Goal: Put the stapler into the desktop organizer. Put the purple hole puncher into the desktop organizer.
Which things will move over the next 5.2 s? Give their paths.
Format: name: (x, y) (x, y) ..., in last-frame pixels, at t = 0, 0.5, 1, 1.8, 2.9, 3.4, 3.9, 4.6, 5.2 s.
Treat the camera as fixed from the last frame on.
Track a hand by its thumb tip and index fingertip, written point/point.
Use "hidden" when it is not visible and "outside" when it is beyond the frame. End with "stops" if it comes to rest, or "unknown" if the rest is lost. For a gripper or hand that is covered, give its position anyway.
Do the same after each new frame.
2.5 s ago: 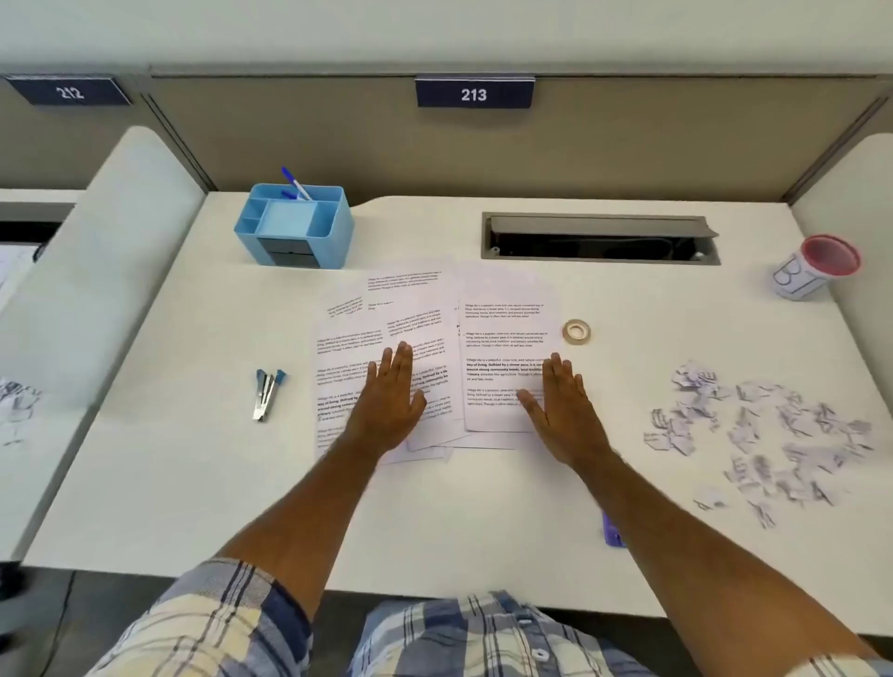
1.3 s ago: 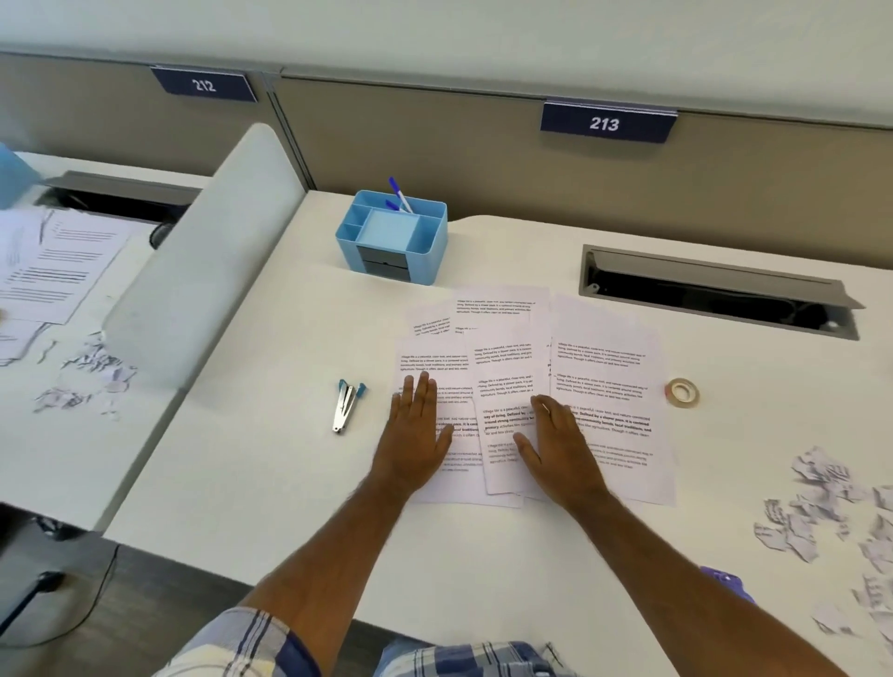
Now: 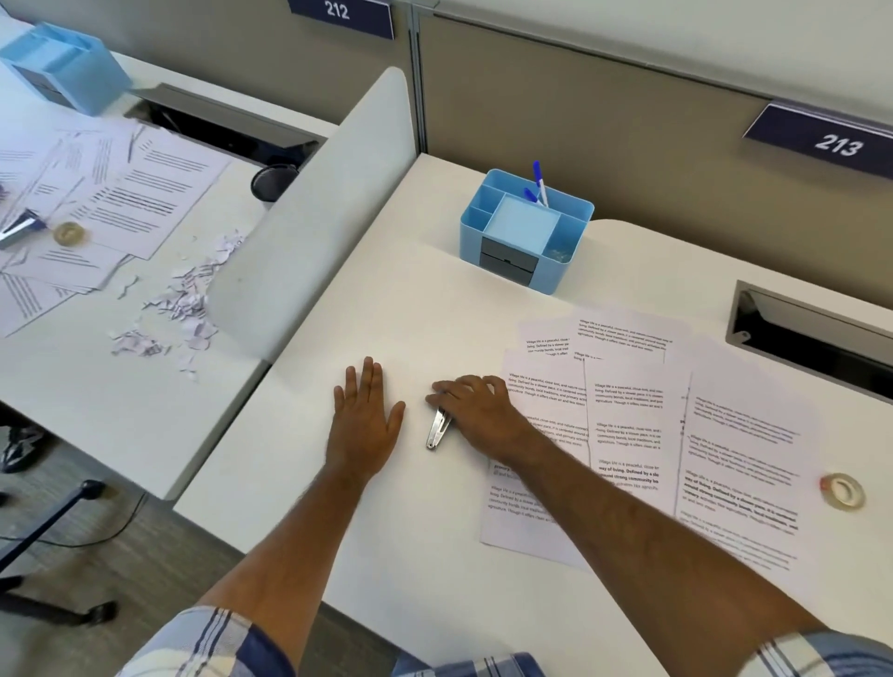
small silver and blue stapler: (441, 424) (469, 371) (493, 195) (477, 216) stops
left hand: (399, 403)/(372, 372) (406, 393)/(380, 360) (405, 392)/(378, 357) (405, 392)/(378, 356) (546, 451)/(529, 396) (691, 538)/(670, 468) (779, 621)/(755, 542) outside/(780, 591) outside/(828, 663)
right hand: (452, 427)/(434, 410) (474, 375)/(467, 354) (488, 204)/(504, 170) (467, 220)/(475, 192) (639, 451)/(666, 421) (779, 600)/(794, 553) outside/(878, 669) outside outside

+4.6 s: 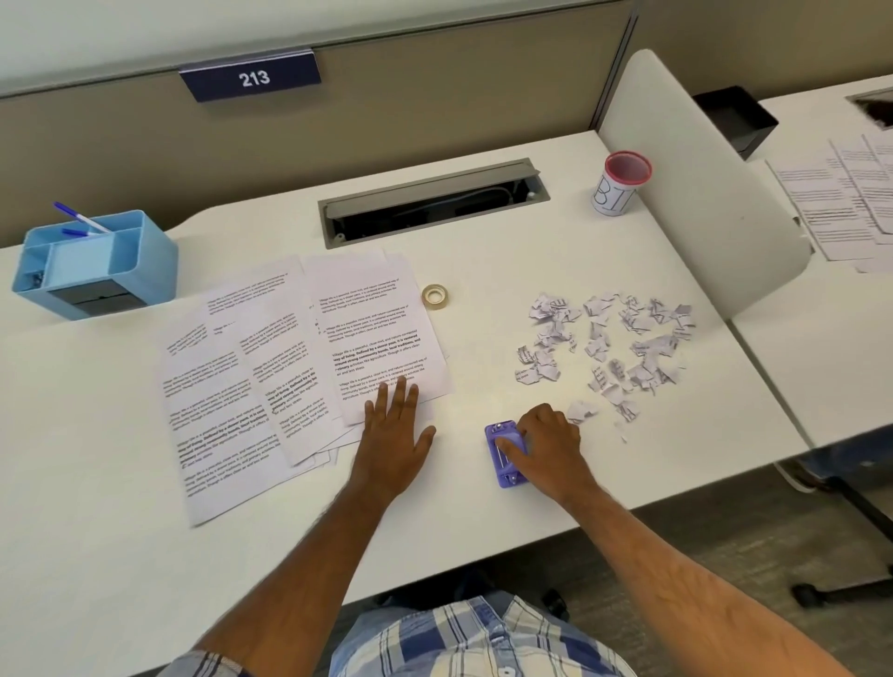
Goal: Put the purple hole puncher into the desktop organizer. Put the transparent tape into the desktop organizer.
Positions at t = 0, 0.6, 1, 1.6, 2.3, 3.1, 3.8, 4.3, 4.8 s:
purple hole puncher: (505, 452) (446, 423) (364, 408) (218, 375) (116, 257) (128, 255) stops
left hand: (429, 425)/(410, 385) (424, 415)/(426, 406) (345, 404)/(358, 395) (206, 379)/(217, 370) (96, 376)/(79, 366) (114, 376)/(90, 362) (102, 372)/(89, 358) (153, 363)/(135, 335) (254, 370)/(247, 341)
right hand: (501, 442)/(520, 436) (438, 414)/(449, 403) (365, 384)/(377, 373) (223, 364)/(229, 371) (99, 244)/(125, 251) (98, 244)/(131, 232) (119, 251)/(141, 247) (247, 304)/(260, 291) (355, 356)/(361, 326)

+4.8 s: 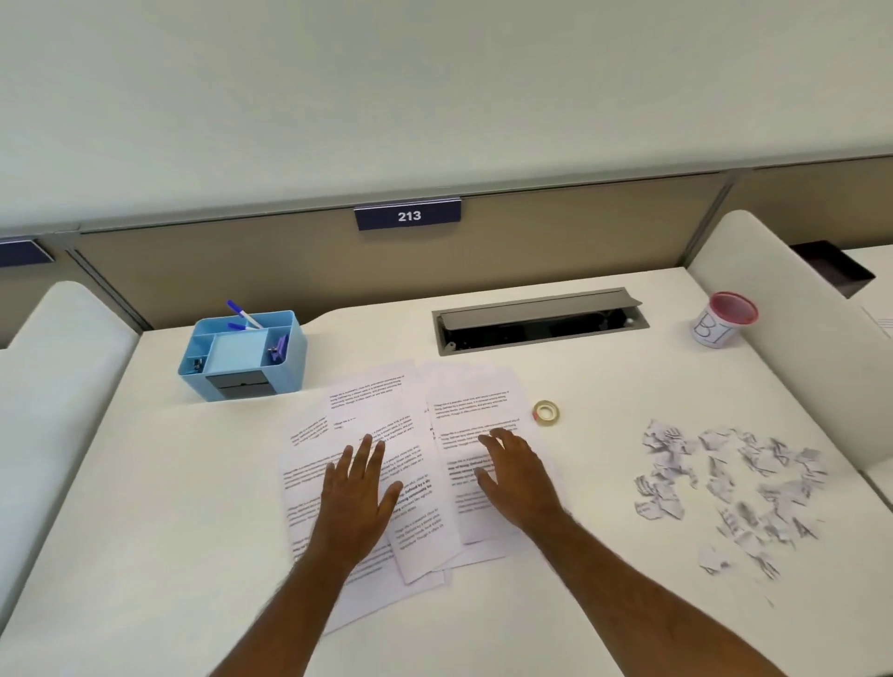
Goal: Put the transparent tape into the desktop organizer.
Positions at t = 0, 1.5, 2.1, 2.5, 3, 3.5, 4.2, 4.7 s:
roll of transparent tape: (546, 413) (545, 411) (486, 407) (390, 393) (279, 367) (214, 333) (196, 341) (202, 341)
left hand: (401, 479)/(382, 444) (462, 467)/(437, 434) (414, 472)/(390, 437) (340, 481)/(315, 449) (260, 471)/(237, 449) (244, 468)/(221, 448) stops
right hand: (483, 471)/(487, 440) (539, 420)/(548, 401) (477, 423)/(484, 396) (378, 403)/(386, 379) (268, 380)/(273, 356) (206, 345)/(208, 322) (197, 345)/(180, 325) (192, 343)/(201, 325)

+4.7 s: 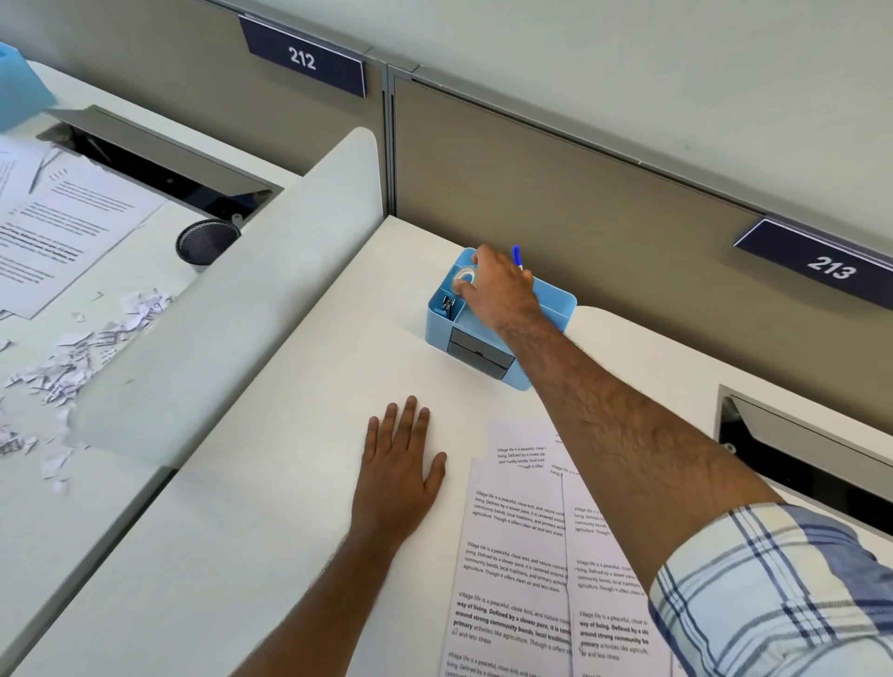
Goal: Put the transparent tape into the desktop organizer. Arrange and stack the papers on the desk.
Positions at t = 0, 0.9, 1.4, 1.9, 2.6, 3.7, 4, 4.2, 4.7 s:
thin stack of printed papers: (737, 636) (737, 636) (737, 636) (737, 636) (737, 636) (721, 645) (717, 638) (720, 639) outside
left hand: (438, 452)/(420, 407) (436, 451)/(420, 408) (434, 453)/(421, 412) (442, 489)/(428, 454) outside/(547, 604) outside outside outside outside
right hand: (459, 281)/(476, 263) (486, 255)/(488, 236) (580, 335)/(579, 323) (634, 542)/(638, 528) outside outside outside outside outside

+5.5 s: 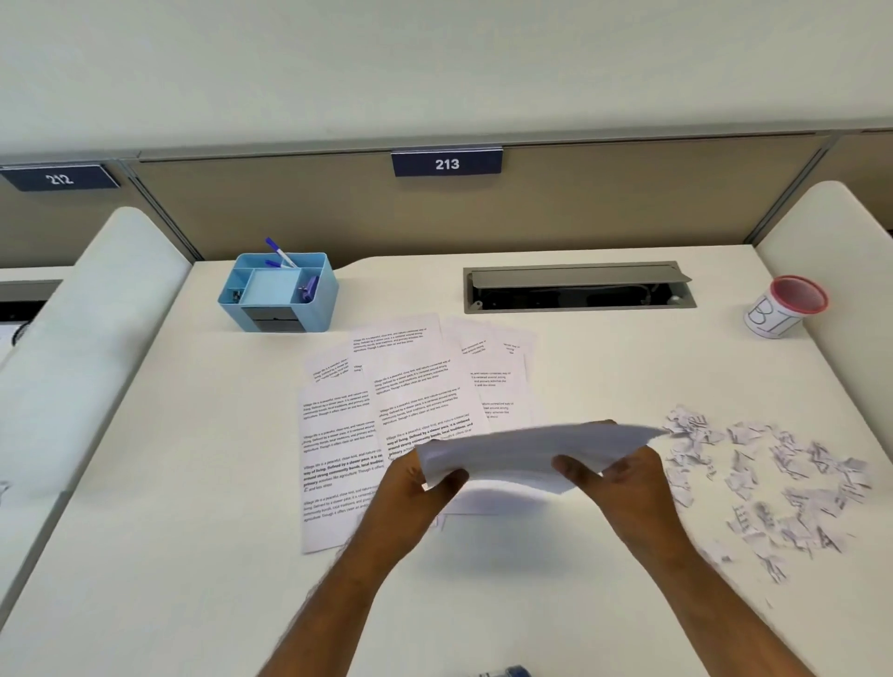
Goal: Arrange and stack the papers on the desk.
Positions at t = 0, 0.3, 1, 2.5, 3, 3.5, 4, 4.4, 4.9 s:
thin stack of printed papers: (527, 454) (522, 460) (518, 481) (553, 464) (558, 511) (549, 485) (541, 461) (534, 442) (536, 434)
printed paper sheet: (423, 416) (423, 416) (423, 416) (446, 424) (485, 463) (468, 439) (478, 448) (458, 461) (473, 473)
left hand: (459, 469)/(475, 450) (473, 468)/(480, 451) (436, 451)/(438, 447) (408, 489)/(405, 457) (434, 505)/(412, 473) (423, 462)/(416, 430) (428, 456)/(428, 442) (413, 450)/(412, 442) (341, 471)/(298, 463)
right hand: (555, 468)/(574, 458) (543, 471)/(557, 446) (542, 491)/(550, 469) (561, 449)/(557, 439) (517, 449)/(516, 420) (504, 450)/(503, 427) (496, 457)/(506, 429) (482, 472)/(487, 450) (487, 481)/(491, 464)

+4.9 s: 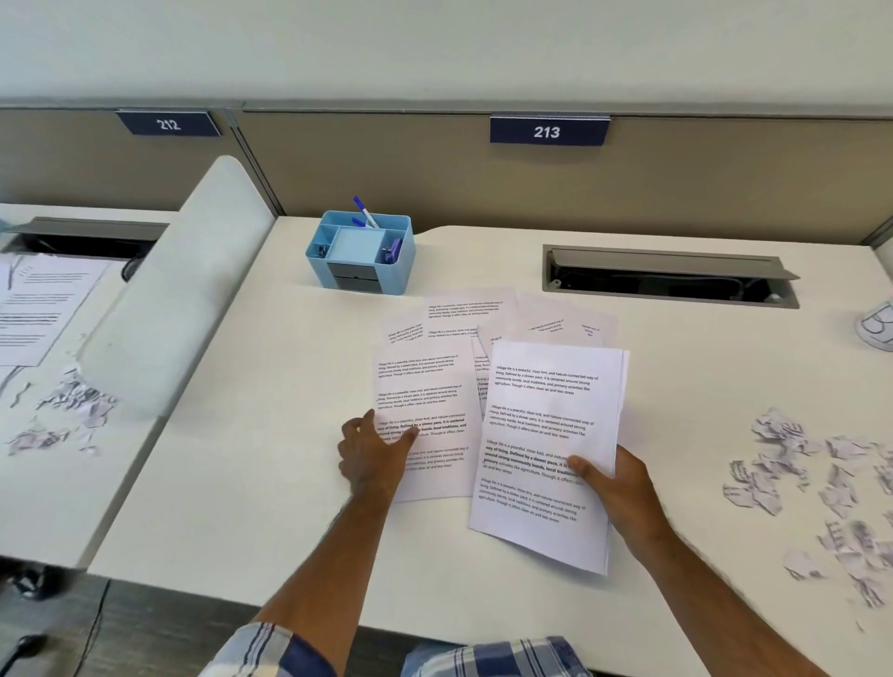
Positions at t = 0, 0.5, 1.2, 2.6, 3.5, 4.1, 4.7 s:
thin stack of printed papers: (621, 419) (617, 422) (623, 416) hidden hidden (614, 525) (628, 522)
printed paper sheet: (427, 417) (421, 418) (394, 413) (506, 392) (511, 409) (553, 435) (572, 431)
left hand: (417, 431)/(374, 417) (421, 440)/(369, 429) (368, 429)/(360, 419) (446, 414)/(445, 385) (464, 420)/(469, 402) (424, 432)/(384, 424) (433, 448)/(389, 440)
right hand: (570, 458)/(574, 443) (572, 458)/(576, 443) (581, 454)/(584, 434) (553, 411)/(560, 377) (552, 431)/(553, 411) (593, 440)/(593, 424) (609, 441)/(611, 423)

